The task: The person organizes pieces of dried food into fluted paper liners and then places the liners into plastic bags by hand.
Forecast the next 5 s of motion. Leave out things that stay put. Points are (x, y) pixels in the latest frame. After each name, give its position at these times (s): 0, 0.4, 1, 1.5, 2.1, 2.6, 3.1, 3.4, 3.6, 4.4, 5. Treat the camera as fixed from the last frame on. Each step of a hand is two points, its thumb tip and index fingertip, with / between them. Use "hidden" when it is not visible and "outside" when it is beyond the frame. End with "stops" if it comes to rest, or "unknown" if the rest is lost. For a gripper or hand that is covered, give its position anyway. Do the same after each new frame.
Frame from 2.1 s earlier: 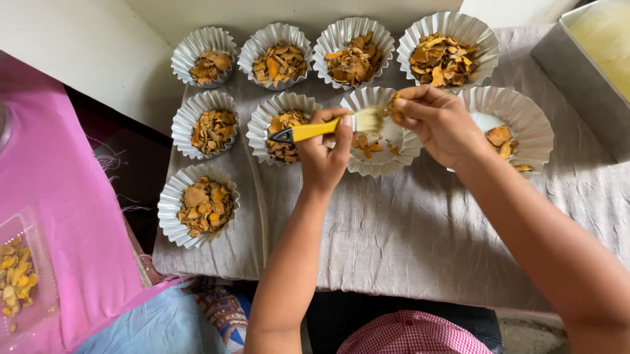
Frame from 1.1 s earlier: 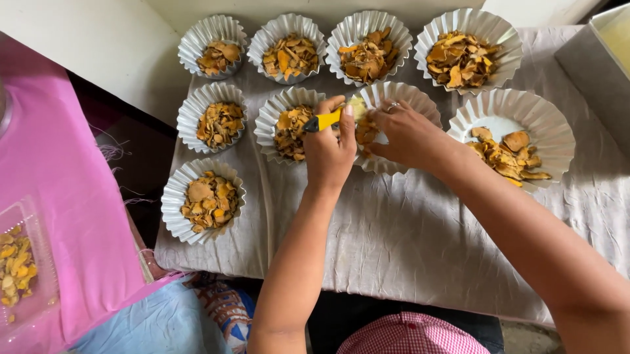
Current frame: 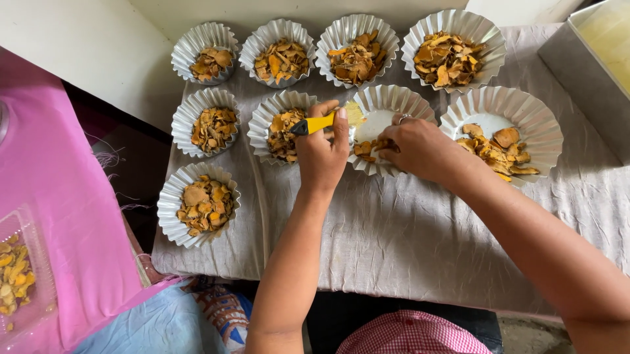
yellow-handled paintbrush: (325, 122) (323, 122) (331, 128) (342, 127) (358, 136) (319, 119) (311, 119) (302, 117) (303, 117) (320, 123) (319, 122)
left hand: (343, 112)/(337, 103) (341, 112)/(339, 106) (355, 119)/(354, 113) (366, 125)/(367, 119) (376, 139)/(373, 135) (337, 110)/(335, 103) (327, 108)/(325, 102) (318, 105)/(314, 100) (319, 106)/(317, 100) (340, 118)/(342, 115) (331, 107)/(326, 86)
right hand: (383, 157)/(385, 144) (383, 144)/(383, 135) (394, 109)/(396, 102) (491, 129)/(488, 119) (418, 177)/(414, 169) (391, 151)/(387, 134) (356, 149)/(356, 132) (356, 146)/(353, 138) (362, 141)/(360, 133) (446, 125)/(447, 120) (376, 159)/(382, 153)

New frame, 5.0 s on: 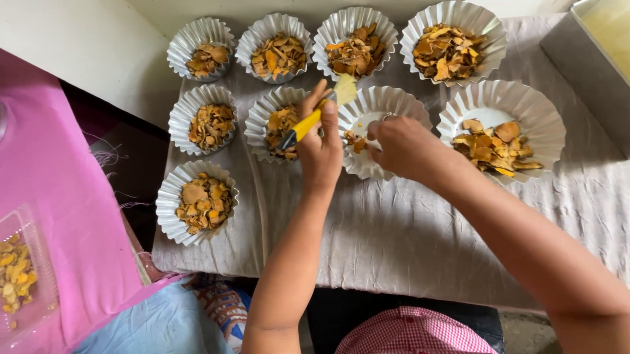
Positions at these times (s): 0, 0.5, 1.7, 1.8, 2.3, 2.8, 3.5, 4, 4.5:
left hand: (327, 103)/(322, 81) (325, 101)/(316, 77) (341, 112)/(349, 106) (328, 109)/(337, 103) (333, 106)/(333, 98) (335, 104)/(333, 96) (324, 109)/(316, 91) (323, 109)/(314, 92) (328, 108)/(330, 93)
right hand: (374, 155)/(381, 148) (351, 146)/(357, 131) (390, 102)/(385, 96) (403, 102)/(398, 96) (484, 109)/(482, 110) (373, 153)/(375, 133) (355, 155)/(360, 148) (352, 156)/(354, 149) (380, 119)/(381, 112)

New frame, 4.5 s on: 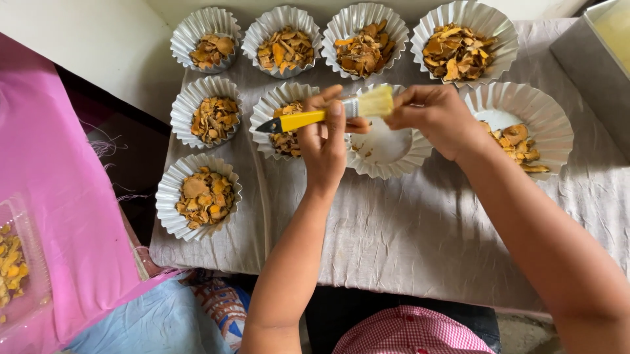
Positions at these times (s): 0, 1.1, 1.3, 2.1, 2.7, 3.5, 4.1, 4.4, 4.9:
yellow-handled paintbrush: (322, 115) (322, 116) (324, 115) (316, 113) (313, 112) (297, 116) (292, 118) (288, 122) (284, 126)
large fluted silver liner: (388, 132) (388, 132) (388, 132) (388, 132) (388, 132) (388, 132) (385, 131) (401, 148) outside
left hand: (339, 105)/(341, 90) (339, 104)/(329, 82) (338, 103)/(328, 84) (333, 102)/(324, 82) (329, 101)/(318, 82) (312, 103)/(317, 98) (301, 106)/(304, 101) (297, 110)/(298, 100) (294, 113)/(299, 108)
right hand: (389, 118)/(389, 112) (377, 131)/(371, 129) (375, 128)/(368, 126) (365, 135)/(371, 132) (356, 147)/(360, 146) (505, 118)/(513, 109) (390, 176)/(379, 167) (401, 197)/(405, 199) (617, 280)/(611, 284)

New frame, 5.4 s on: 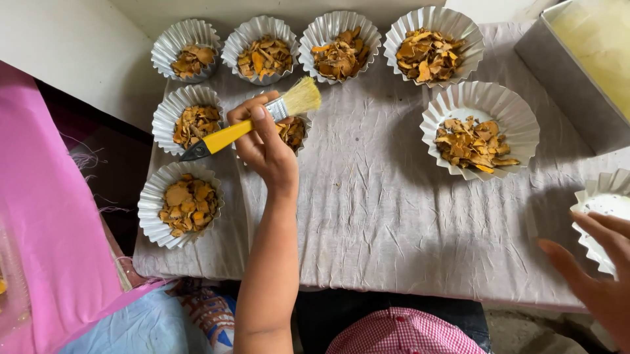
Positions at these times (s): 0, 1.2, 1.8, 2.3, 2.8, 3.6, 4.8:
yellow-handled paintbrush: (251, 124) (258, 105) (261, 92) (270, 94) stops
large fluted silver liner: (479, 130) (366, 119) (372, 118) stops
clear plastic bag: hidden hidden hidden hidden outside (421, 148) hidden
left hand: (258, 112)/(265, 106) (270, 106)/(270, 80) (268, 107)/(278, 75) (374, 169)/(368, 140) (393, 167)/(387, 124) (418, 166)/(413, 122) (379, 140)/(375, 112)
right hand: (531, 247)/(559, 206) (394, 176)/(388, 163) unknown

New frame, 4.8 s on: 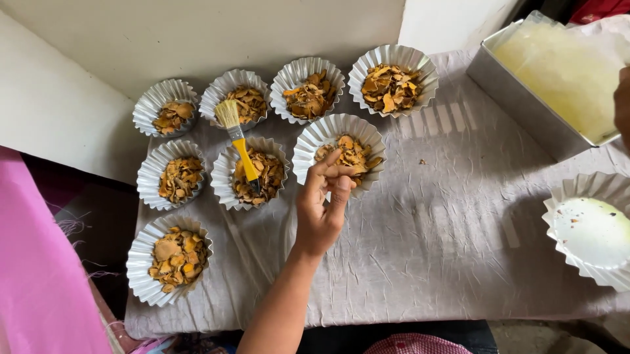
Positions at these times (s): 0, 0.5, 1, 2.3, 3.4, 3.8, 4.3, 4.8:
clear plastic bag: hidden hidden hidden (574, 79) (416, 147) (415, 159) (402, 164) (428, 141)
left hand: (346, 182)/(340, 154) (344, 185)/(335, 157) (341, 185)/(332, 159) (337, 182)/(330, 158) (390, 183)/(377, 150) (396, 190)/(395, 184) (389, 194)/(397, 161) (347, 187)/(353, 138)

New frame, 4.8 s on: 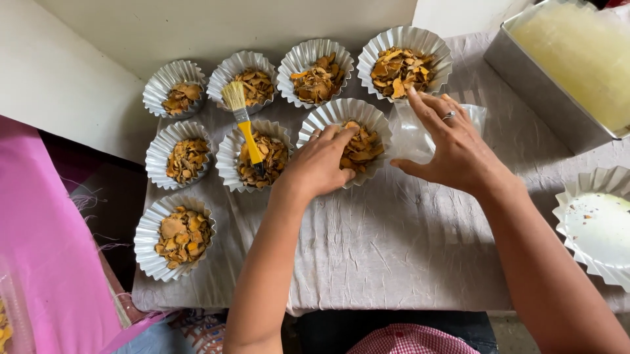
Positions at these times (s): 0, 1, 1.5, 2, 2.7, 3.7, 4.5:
clear plastic bag: (431, 131) (426, 130) (416, 136) (405, 146) (419, 126) (428, 129) (418, 135)
handful of dried orange slices: hidden (358, 144) (353, 142) (359, 135) (414, 134) (421, 140) (413, 148)
left hand: (346, 176)/(355, 126) (357, 153)/(359, 140) (358, 154)/(366, 145) (374, 142)/(360, 152) (350, 129)/(357, 104) (327, 166)/(343, 148) (338, 147)/(334, 154)
right hand: (396, 164)/(410, 91) (393, 169)/(402, 97) (381, 175)/(387, 105) (369, 176)/(382, 106) (388, 156)/(423, 77) (394, 161)/(414, 87) (387, 174)/(398, 99)

